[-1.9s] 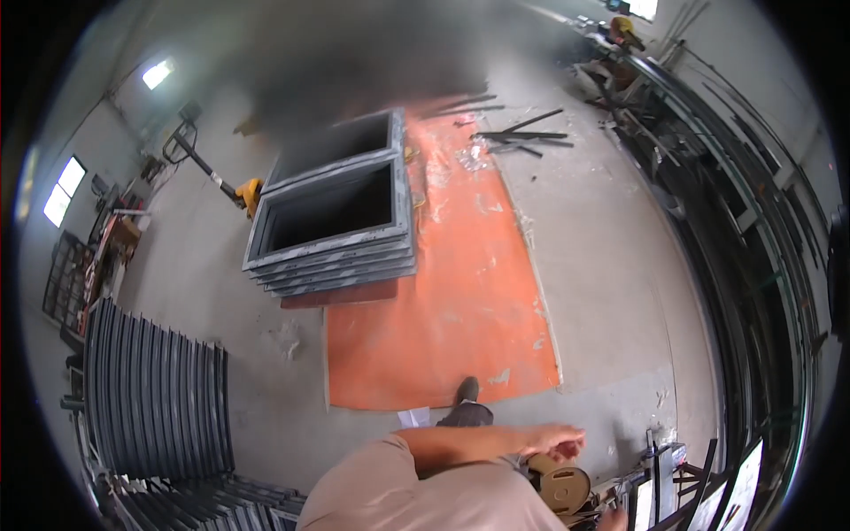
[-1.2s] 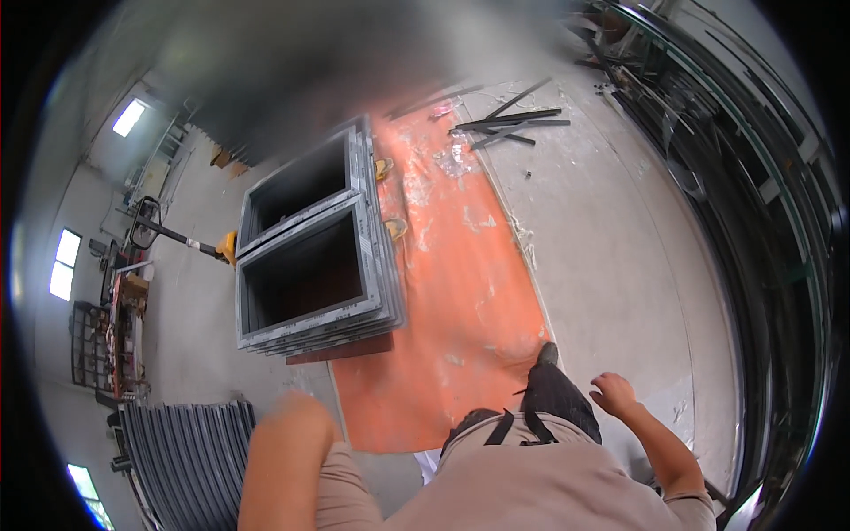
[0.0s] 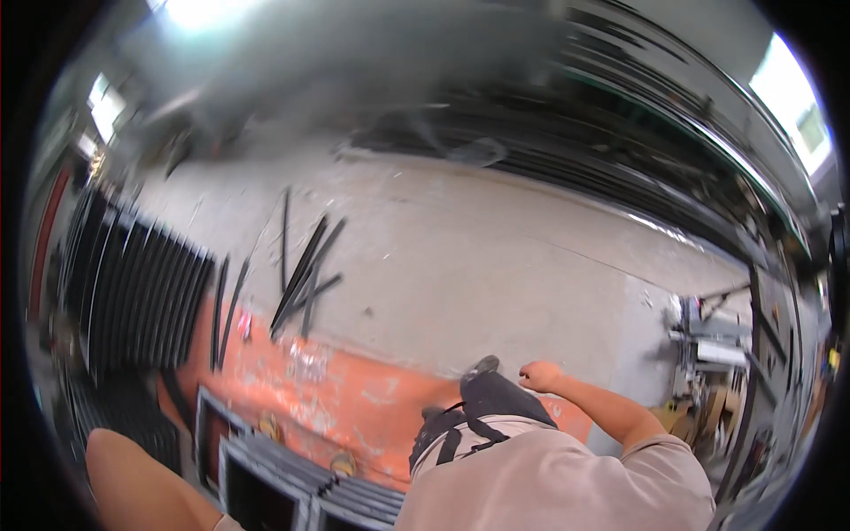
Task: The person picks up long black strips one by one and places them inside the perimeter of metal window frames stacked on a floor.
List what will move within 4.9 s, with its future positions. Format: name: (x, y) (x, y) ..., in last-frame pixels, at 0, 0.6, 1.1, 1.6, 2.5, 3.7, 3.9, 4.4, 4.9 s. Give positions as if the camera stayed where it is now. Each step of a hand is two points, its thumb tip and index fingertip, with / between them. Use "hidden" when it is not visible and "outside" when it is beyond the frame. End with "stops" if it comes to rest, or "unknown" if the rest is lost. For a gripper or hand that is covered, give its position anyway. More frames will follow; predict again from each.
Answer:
long black strip: (764, 377) (764, 377) (764, 377) (772, 363) (779, 386) (497, 347) (433, 329) (337, 267) (202, 226)
long black strip: (770, 335) (770, 335) (770, 335) (770, 335) (765, 335) outside outside (233, 447) (216, 464)
left hand: outside/(402, 528) (694, 283)/(714, 295) (721, 177)/(737, 195) (753, 228)/(749, 232) (740, 332)/(734, 328) (627, 491)/(626, 493) outside (282, 449)/(275, 467) (225, 444)/(221, 454)
right hand: (520, 384)/(520, 377) (589, 401)/(590, 401) (665, 332)/(664, 334) (731, 370)/(730, 377) (718, 343)/(715, 352) (534, 287)/(525, 280) (495, 279)/(490, 268) (383, 269)/(393, 263) (246, 233)/(253, 236)

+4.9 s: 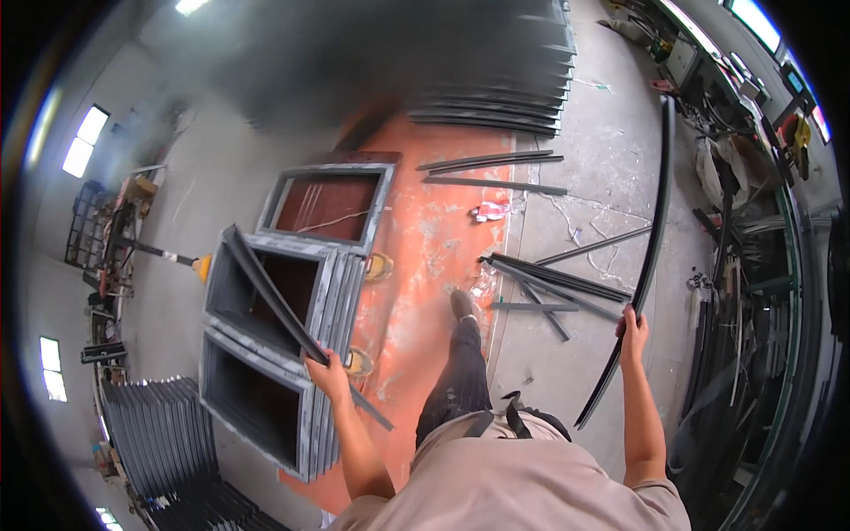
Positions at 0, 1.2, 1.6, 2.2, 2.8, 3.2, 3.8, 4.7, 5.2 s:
long black strip: (647, 272) outside outside outside outside outside outside outside outside
long black strip: (295, 325) outside outside outside outside (398, 4) (391, 4) outside outside
left hand: (328, 349)/(312, 341) (415, 8)/(411, 0) outside outside (391, 3)/(387, 1) (388, 6)/(382, 5) (386, 10)/(380, 8) outside outside
right hand: (630, 307)/(625, 316) outside outside outside outside/(448, 5) outside/(467, 5) outside/(462, 1) outside outside/(571, 8)

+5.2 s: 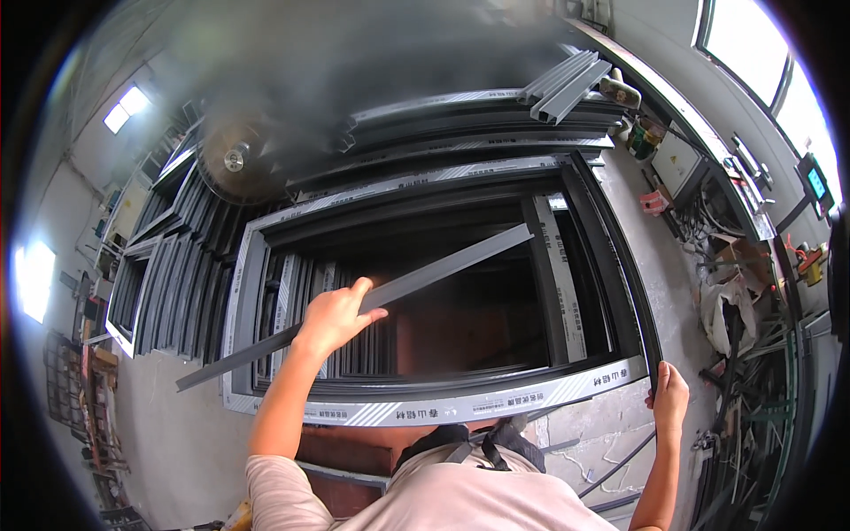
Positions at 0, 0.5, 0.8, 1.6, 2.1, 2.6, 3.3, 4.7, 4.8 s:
long black strip: (359, 303) (371, 279) (255, 145) (257, 270) (411, 209) (408, 214) (431, 207) (436, 238) (445, 240)
left hand: (383, 312)/(366, 294) (397, 280)/(378, 282) (256, 166)/(241, 161) (142, 313)/(158, 282) (320, 220)/(339, 221) (333, 215)/(349, 216) (328, 213)/(344, 222) (292, 224)/(308, 223) (292, 220)/(309, 216)
right hand: (663, 363)/(659, 368) (659, 370)/(676, 362) (583, 335)/(592, 313) (456, 209)/(437, 232) (561, 195)/(550, 195) (555, 181)/(546, 187) (533, 176)/(531, 190) (575, 222)/(567, 214) (593, 233)/(584, 221)

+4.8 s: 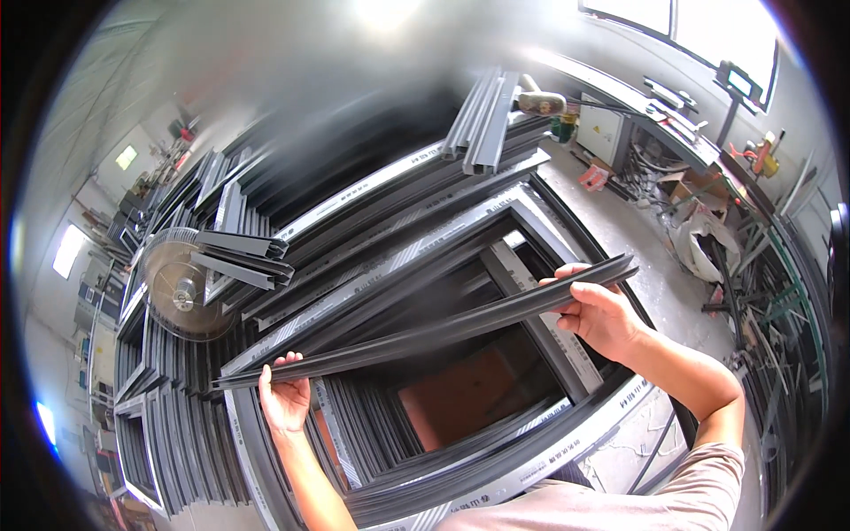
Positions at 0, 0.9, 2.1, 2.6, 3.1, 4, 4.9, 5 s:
long black strip: (425, 339) (407, 511) outside (397, 529) (354, 502) hidden hidden hidden
left hand: (265, 366)/(280, 358) outside outside outside outside outside outside outside
right hand: (576, 286)/(561, 273) (717, 444)/(715, 417) outside outside outside (581, 522)/(582, 524) (541, 479)/(542, 483) (544, 482)/(544, 484)

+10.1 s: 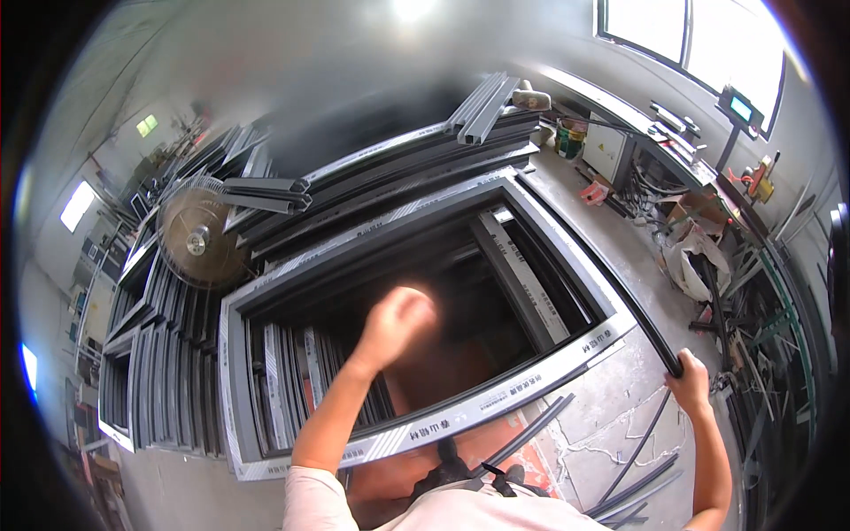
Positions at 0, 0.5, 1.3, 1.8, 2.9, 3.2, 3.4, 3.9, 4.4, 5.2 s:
long black strip: (624, 292) (474, 398) (430, 405) (468, 386) (535, 415) (605, 387) (647, 436) (582, 506) (592, 477) (593, 476)
left hand: (425, 310)/(425, 303) (466, 420)/(441, 397) (357, 434)/(344, 432) (342, 428)/(331, 435) (444, 437)/(391, 395) (607, 443)/(608, 425) (587, 483)/(594, 474) (446, 494)/(443, 484) (449, 503)/(443, 489) (445, 494)/(438, 487)
right hand: (667, 376)/(678, 368) (571, 388)/(572, 370) (480, 389)/(480, 377) (473, 394)/(483, 384) (564, 424)/(572, 394) (593, 480)/(610, 464) (586, 511)/(596, 507) (554, 517)/(554, 523) (557, 504)/(563, 507) (529, 453)/(533, 454)

